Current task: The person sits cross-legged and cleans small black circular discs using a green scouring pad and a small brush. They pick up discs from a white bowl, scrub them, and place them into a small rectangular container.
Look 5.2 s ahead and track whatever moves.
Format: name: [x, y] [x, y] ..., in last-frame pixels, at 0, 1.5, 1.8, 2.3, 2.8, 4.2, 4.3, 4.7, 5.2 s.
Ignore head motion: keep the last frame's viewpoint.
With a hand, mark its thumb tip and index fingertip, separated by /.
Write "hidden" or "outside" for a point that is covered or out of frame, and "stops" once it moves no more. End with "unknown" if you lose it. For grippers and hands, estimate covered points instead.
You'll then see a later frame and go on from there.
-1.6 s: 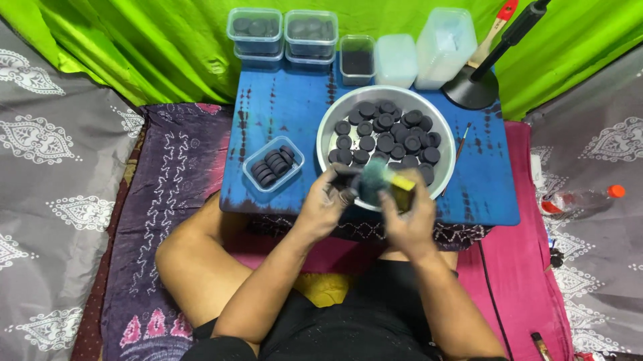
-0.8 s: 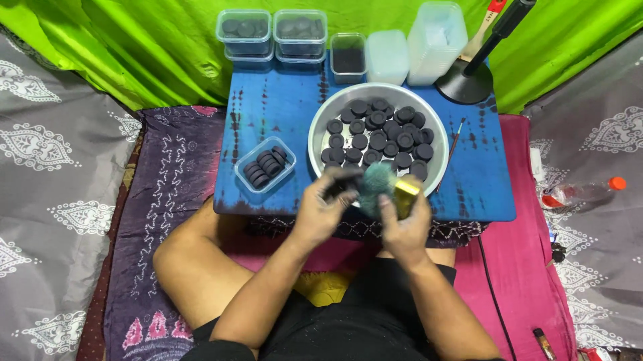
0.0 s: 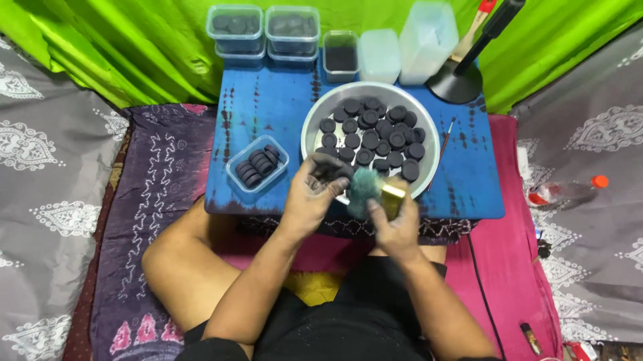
green scouring brush with gold base: [378, 194] [396, 193] [402, 195] [458, 190] [459, 175] stops
handful of black discs: [335, 173] [348, 178] [354, 179] [339, 173] [297, 197] [268, 153] [269, 154] [270, 152] [260, 162]
left hand: [348, 180]/[341, 162] [363, 182]/[358, 163] [370, 186]/[363, 166] [346, 174]/[341, 157] [304, 196]/[304, 189] [268, 157]/[265, 146] [267, 157]/[267, 144] [269, 156]/[272, 142] [248, 141]/[241, 142]
right hand: [368, 201]/[380, 192] [389, 199]/[400, 189] [391, 200]/[404, 188] [449, 195]/[466, 184] [405, 193]/[400, 176] [281, 161]/[281, 153] [283, 161]/[282, 154] [284, 159]/[281, 154] [315, 162]/[315, 158]

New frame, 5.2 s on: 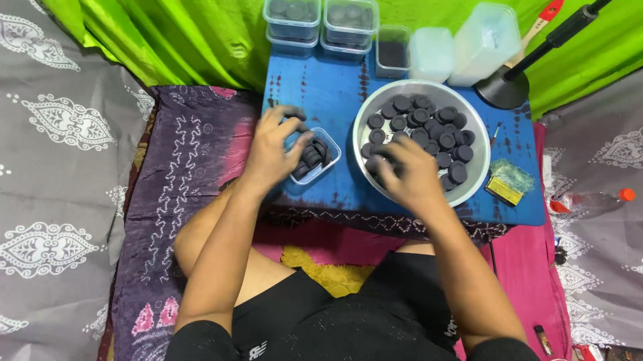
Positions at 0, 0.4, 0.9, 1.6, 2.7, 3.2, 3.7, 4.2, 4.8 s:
thin brown paintbrush: [492, 141] [492, 141] [492, 141] [526, 149] [615, 294] [594, 275] [584, 154] [598, 138] [598, 138]
left hand: [312, 134]/[305, 133] [319, 167]/[331, 154] [338, 152]/[343, 141] [478, 221]/[475, 215] [417, 167]/[419, 164] [419, 164]/[420, 161] [409, 168]/[410, 145] [419, 163]/[420, 138] [419, 155]/[426, 128]
right hand: [376, 160]/[377, 155] [496, 183]/[489, 181] [490, 175]/[485, 172] [569, 132]/[554, 125] [527, 291]/[528, 291] [498, 247]/[501, 253] [540, 149]/[534, 142] [523, 155]/[522, 139] [496, 146]/[490, 137]

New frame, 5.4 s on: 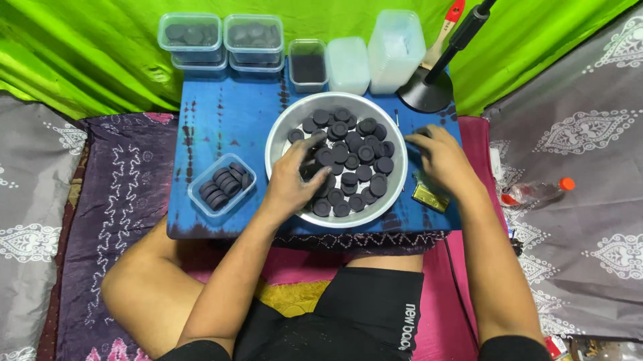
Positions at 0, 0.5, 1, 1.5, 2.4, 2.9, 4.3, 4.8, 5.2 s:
thin brown paintbrush: [401, 140] [418, 146] [509, 47] [431, 106] [412, 109] [412, 109] [399, 106] [400, 108] [353, 137]
handful of black discs: [312, 166] [306, 162] [336, 89] [346, 100] [345, 105] [346, 106] [350, 110] [348, 112] [318, 85]
left hand: [329, 168]/[324, 138] [325, 162]/[321, 137] [347, 101]/[348, 51] [345, 101]/[349, 81] [339, 96]/[353, 92] [340, 97]/[353, 97] [343, 98]/[358, 99] [343, 99]/[356, 100] [306, 79]/[320, 70]
right hand: [421, 152]/[405, 140] [442, 128]/[427, 126] [455, 76]/[450, 72] [384, 103]/[389, 102] [369, 112]/[369, 114] [371, 110]/[372, 113] [367, 116]/[366, 117] [362, 119]/[362, 122] [378, 125]/[359, 117]

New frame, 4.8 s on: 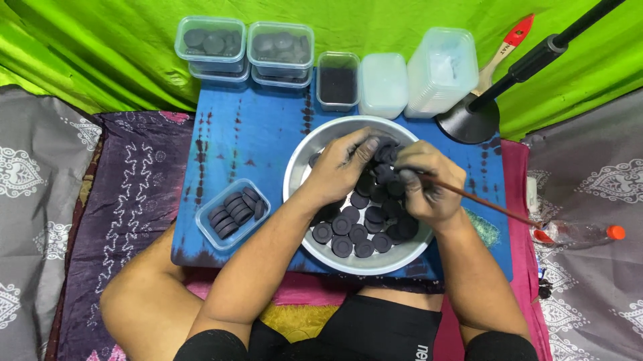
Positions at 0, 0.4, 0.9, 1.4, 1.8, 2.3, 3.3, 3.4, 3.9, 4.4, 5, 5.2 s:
green scouring brush with gold base: [483, 230] [479, 236] [474, 242] [455, 126] [414, 139] [415, 136] [410, 151] [416, 146] [410, 157] [419, 147] [412, 148] [413, 147]
thin brown paintbrush: [470, 199] [396, 212] [310, 226] [310, 226] [310, 226] [310, 226] hidden hidden hidden hidden hidden hidden
handful of black discs: [383, 150] [351, 119] [361, 128] [359, 118] [368, 137] [352, 116] [368, 134] [373, 140] [371, 137] [374, 141] [372, 135] [372, 141]
left hand: [379, 137]/[392, 136] [338, 112]/[355, 100] [353, 125]/[368, 107] [363, 126]/[364, 98] [379, 145]/[380, 119] [359, 122]/[354, 98] [380, 141]/[378, 117] [384, 149]/[385, 124] [382, 141]/[382, 120] [386, 148]/[385, 125] [380, 141]/[381, 120] [381, 146]/[385, 124]
right hand: [401, 168]/[399, 168] [416, 168]/[394, 157] [455, 251]/[485, 216] [444, 146]/[450, 106] [403, 139]/[412, 127] [406, 138]/[413, 117] [400, 154]/[403, 142] [409, 144]/[414, 133] [397, 161]/[402, 145] [414, 147]/[422, 133] [406, 150]/[414, 139] [409, 148]/[416, 135]

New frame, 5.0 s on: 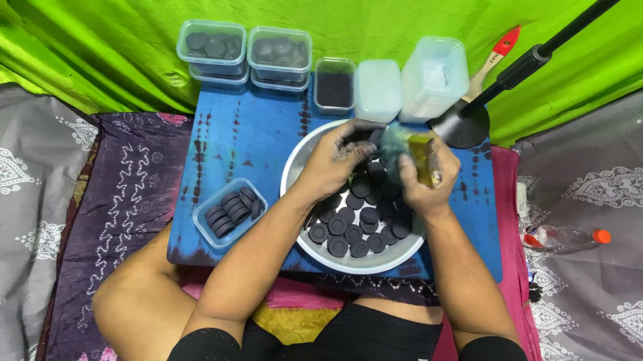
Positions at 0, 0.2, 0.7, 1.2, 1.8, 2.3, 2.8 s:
green scouring brush with gold base: [408, 153] [409, 152] [400, 160] [419, 147] [425, 148] [401, 164] [413, 152]
handful of black discs: [370, 140] [370, 146] [367, 137] [375, 149] [377, 152] [366, 142] [371, 148]
left hand: [377, 146]/[378, 126] [378, 151]/[382, 130] [376, 144]/[375, 124] [381, 156]/[384, 139] [385, 159]/[386, 143] [375, 145]/[377, 131] [384, 153]/[384, 136]
right hand: [402, 155]/[410, 144] [405, 153]/[411, 141] [389, 164]/[403, 142] [414, 150]/[426, 129] [415, 152]/[429, 131] [392, 165]/[404, 142] [409, 154]/[420, 134]

